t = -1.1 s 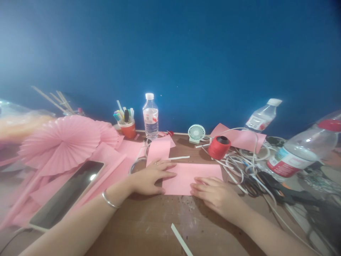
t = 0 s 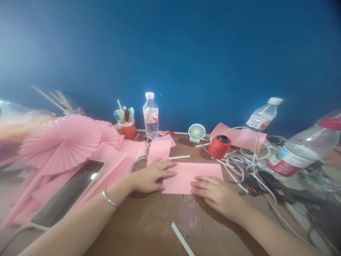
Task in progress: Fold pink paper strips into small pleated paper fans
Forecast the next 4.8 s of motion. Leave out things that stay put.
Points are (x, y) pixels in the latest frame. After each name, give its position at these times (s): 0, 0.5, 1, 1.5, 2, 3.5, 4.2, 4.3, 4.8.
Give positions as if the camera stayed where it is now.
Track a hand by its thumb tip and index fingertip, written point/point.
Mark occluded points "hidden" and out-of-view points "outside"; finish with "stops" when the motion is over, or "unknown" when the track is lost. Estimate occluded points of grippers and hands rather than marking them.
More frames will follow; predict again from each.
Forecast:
left hand: (165, 188)/(179, 174) (165, 187)/(183, 178) (162, 185)/(186, 185) (162, 185)/(185, 185) (159, 187)/(188, 192) (160, 188)/(189, 187) (159, 188)/(188, 187) (160, 188)/(188, 187) (178, 189)/(190, 187)
right hand: (207, 194)/(191, 192) (202, 193)/(192, 188) (219, 189)/(210, 180) (219, 186)/(210, 179) (218, 184)/(209, 178) (218, 177)/(209, 176) (218, 178)/(208, 177) (215, 180)/(205, 176) (204, 190)/(196, 173)

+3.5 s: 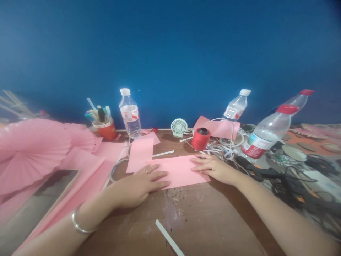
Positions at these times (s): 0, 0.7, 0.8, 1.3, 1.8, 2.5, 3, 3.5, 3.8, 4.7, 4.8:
wide pink paper sheet: (177, 171) (177, 172) (177, 172) (175, 171) (175, 172) (178, 171) (177, 171) (172, 171) (170, 190) (177, 196) (177, 194)
left hand: (142, 189)/(171, 183) (141, 190)/(171, 183) (142, 189)/(171, 183) (160, 188)/(173, 183) (160, 189)/(173, 181) (161, 185)/(173, 182) (158, 185)/(167, 168) (159, 185)/(160, 163) (155, 178)/(157, 175) (168, 182)/(166, 186) (168, 182)/(166, 187)
right hand: (200, 169)/(191, 169) (200, 170)/(191, 171) (197, 172)/(188, 170) (186, 184)/(178, 169) (186, 182)/(178, 170) (195, 169)/(189, 166) (168, 172)/(162, 160) (187, 169)/(191, 153) (187, 172)/(184, 159) (184, 162)/(182, 168) (185, 162)/(182, 168)

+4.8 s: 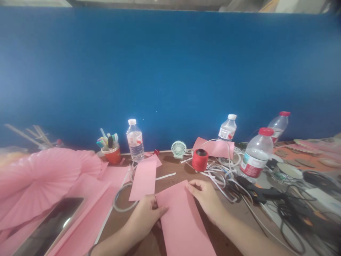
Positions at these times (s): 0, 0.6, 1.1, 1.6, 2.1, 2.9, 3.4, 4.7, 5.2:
left hand: (172, 207)/(171, 213) (171, 206)/(167, 211) (166, 197)/(169, 200) (166, 195)/(168, 203) (165, 196)/(166, 204) (164, 194)/(165, 201) stops
right hand: (187, 185)/(185, 191) (186, 191)/(184, 193) (184, 200)/(195, 205) (184, 200)/(192, 206) (184, 196)/(184, 206) (185, 194)/(183, 200) stops

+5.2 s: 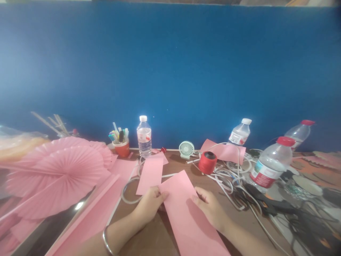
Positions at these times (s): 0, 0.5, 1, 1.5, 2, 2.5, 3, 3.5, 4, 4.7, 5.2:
left hand: (172, 192)/(171, 198) (172, 192)/(172, 197) (171, 192)/(171, 199) (171, 192)/(171, 199) (172, 192)/(170, 199) (171, 192)/(171, 198) (171, 192)/(172, 198) (171, 192)/(173, 197) (171, 192)/(172, 198) (163, 183)/(169, 191) (162, 182)/(170, 191)

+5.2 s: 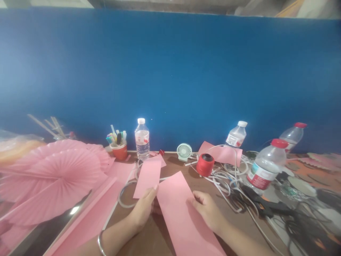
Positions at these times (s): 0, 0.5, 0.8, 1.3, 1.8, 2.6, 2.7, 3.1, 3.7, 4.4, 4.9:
wide pink paper sheet: (185, 215) (181, 203) (190, 220) (180, 205) (182, 203) (182, 203) (182, 203) (182, 203) (186, 201) stops
left hand: (159, 185)/(167, 194) (153, 182)/(157, 189) (152, 179)/(158, 173) (157, 185)/(159, 185) (158, 185)/(159, 186) (158, 186)/(158, 186) (158, 186)/(158, 186) (157, 185)/(159, 186) (158, 187)/(158, 184) (158, 185)/(159, 185) (155, 186)/(160, 186)
right hand: (188, 197)/(186, 204) (191, 199)/(193, 205) (201, 208)/(207, 211) (201, 185)/(201, 183) (204, 182)/(204, 177) (204, 183)/(204, 177) (204, 183)/(204, 177) (205, 180)/(204, 178) (208, 178)/(207, 178) stops

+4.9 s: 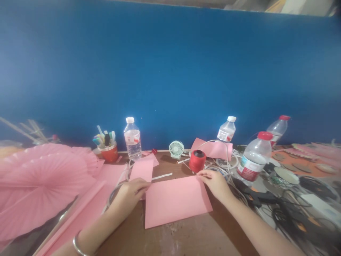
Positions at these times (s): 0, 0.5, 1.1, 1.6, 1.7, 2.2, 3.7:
wide pink paper sheet: (177, 201) (175, 189) (176, 209) (176, 209) (175, 208) (172, 209) (168, 239)
left hand: (145, 187)/(151, 187) (139, 187)/(145, 185) (146, 224)/(153, 230) (159, 233)/(159, 234) (159, 232)/(161, 229) (156, 218)/(165, 195) (152, 216)/(160, 217)
right hand: (199, 176)/(197, 175) (203, 178)/(205, 180) (213, 223)/(209, 219) (191, 211)/(200, 214) (187, 208)/(192, 210) (179, 223)/(172, 193) (184, 199)/(188, 202)

